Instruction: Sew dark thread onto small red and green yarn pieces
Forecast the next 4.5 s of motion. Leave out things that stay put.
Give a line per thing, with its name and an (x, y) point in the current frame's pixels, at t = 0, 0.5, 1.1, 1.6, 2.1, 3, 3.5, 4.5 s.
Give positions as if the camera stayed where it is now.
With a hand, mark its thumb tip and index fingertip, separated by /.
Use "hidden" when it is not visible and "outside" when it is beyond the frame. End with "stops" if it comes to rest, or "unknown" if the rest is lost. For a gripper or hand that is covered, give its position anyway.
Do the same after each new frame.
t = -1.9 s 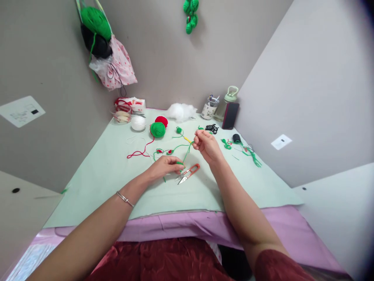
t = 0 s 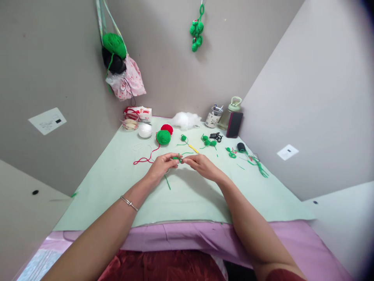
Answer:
red thread snips: (185, 161) (185, 161) (186, 160) (189, 181) stops
small green and red yarn piece: (176, 158) (177, 159) (176, 159) hidden hidden hidden (155, 163) (155, 163)
small green and red yarn piece: (175, 159) (175, 159) (175, 159) (175, 159) (174, 160) (184, 177) stops
sewing needle: hidden hidden hidden hidden hidden (182, 154) (189, 145) (213, 135)
left hand: (181, 161)/(183, 156) (181, 161)/(183, 156) (180, 160)/(182, 156) (164, 146)/(164, 143) (160, 147)/(161, 143) (178, 155)/(183, 159) (183, 162)/(183, 167) (163, 144)/(163, 146)
right hand: (184, 159)/(186, 168) (185, 159)/(183, 167) (187, 157)/(184, 165) (182, 158)/(177, 156) (177, 160)/(173, 161) (183, 154)/(183, 156) (189, 148)/(190, 150) (215, 135)/(212, 135)

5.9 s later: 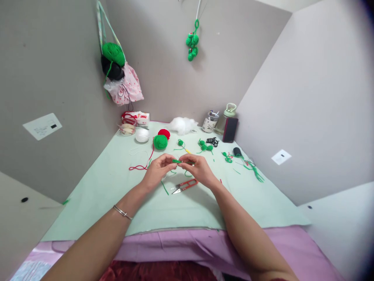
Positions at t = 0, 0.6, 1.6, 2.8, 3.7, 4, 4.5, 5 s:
left hand: (178, 164)/(177, 161) (176, 162)/(171, 162) (177, 163)/(175, 162) (179, 167)/(180, 167) (179, 167)/(181, 167) (180, 168)/(182, 170) (179, 166)/(180, 165) (178, 167)/(176, 168)

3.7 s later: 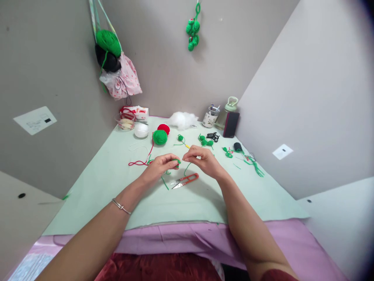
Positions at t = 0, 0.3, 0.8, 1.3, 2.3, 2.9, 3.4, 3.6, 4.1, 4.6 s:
small green and red yarn piece: (177, 162) (178, 163) (177, 160) (173, 161) (172, 156) (167, 159) (166, 152) (166, 152) (170, 153) (173, 156)
sewing needle: (182, 159) (181, 161) (181, 157) hidden hidden hidden (183, 146) (184, 146) (178, 151) (176, 154)
left hand: (179, 162)/(181, 162) (180, 163)/(182, 165) (179, 161)/(180, 161) (178, 163)/(177, 163) (174, 157)/(173, 158) (173, 156)/(171, 158) (171, 154)/(168, 153) (169, 153)/(166, 152) (171, 153)/(167, 153) (175, 159)/(172, 157)
right hand: (186, 158)/(183, 161) (183, 161)/(182, 163) (182, 158)/(180, 156) (179, 161)/(175, 162) (176, 160)/(173, 159) (170, 159)/(168, 162) (184, 149)/(184, 153) (186, 147)/(186, 152) (183, 153)/(178, 150) (178, 157)/(174, 156)

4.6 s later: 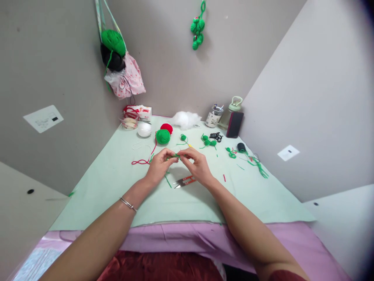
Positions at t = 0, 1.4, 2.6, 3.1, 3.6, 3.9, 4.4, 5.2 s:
left hand: (178, 158)/(175, 157) (179, 158)/(175, 153) (177, 156)/(176, 154) (177, 157)/(177, 154) (177, 158)/(180, 156) (178, 159)/(181, 157) stops
right hand: (181, 156)/(177, 156) (180, 158)/(178, 155) (187, 157)/(182, 157) (190, 154)/(185, 155) (190, 155)/(185, 158) (189, 156)/(185, 158) (188, 158)/(184, 160) (192, 156)/(184, 158)

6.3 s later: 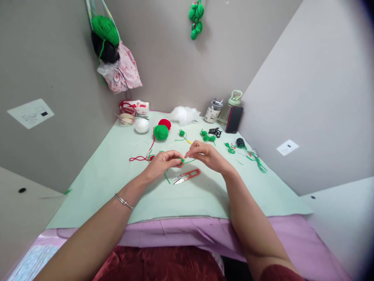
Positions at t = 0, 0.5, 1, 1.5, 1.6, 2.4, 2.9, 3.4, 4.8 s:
sewing needle: (185, 158) (185, 160) (182, 155) (180, 154) (180, 154) (177, 153) (190, 141) (190, 144) (185, 159)
left hand: (183, 161)/(184, 160) (183, 163)/(185, 163) (181, 158)/(181, 157) (180, 159)/(176, 160) (179, 160)/(175, 160) (177, 161)/(175, 160) (183, 164)/(181, 164) (182, 164)/(182, 159) (180, 162)/(183, 160)
right hand: (189, 155)/(185, 158) (189, 156)/(185, 160) (183, 156)/(183, 156) (180, 158)/(177, 160) (180, 156)/(177, 160) (182, 149)/(182, 153) (194, 138)/(194, 144) (193, 143)/(192, 146) (187, 157)/(185, 160)

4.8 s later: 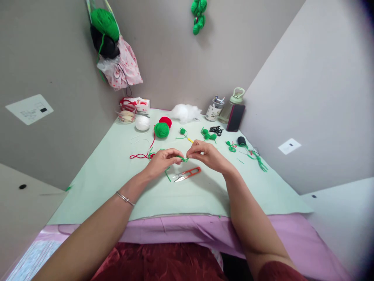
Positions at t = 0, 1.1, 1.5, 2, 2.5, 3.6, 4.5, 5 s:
sewing needle: (186, 157) (180, 150) (197, 135) (186, 152) (187, 153) hidden (188, 152) (189, 153)
right hand: (188, 155)/(186, 158) (184, 151)/(182, 152) (200, 138)/(199, 139) (191, 150)/(187, 152) (192, 150)/(188, 153) (181, 157)/(176, 158) (191, 149)/(190, 151) (193, 150)/(189, 154)

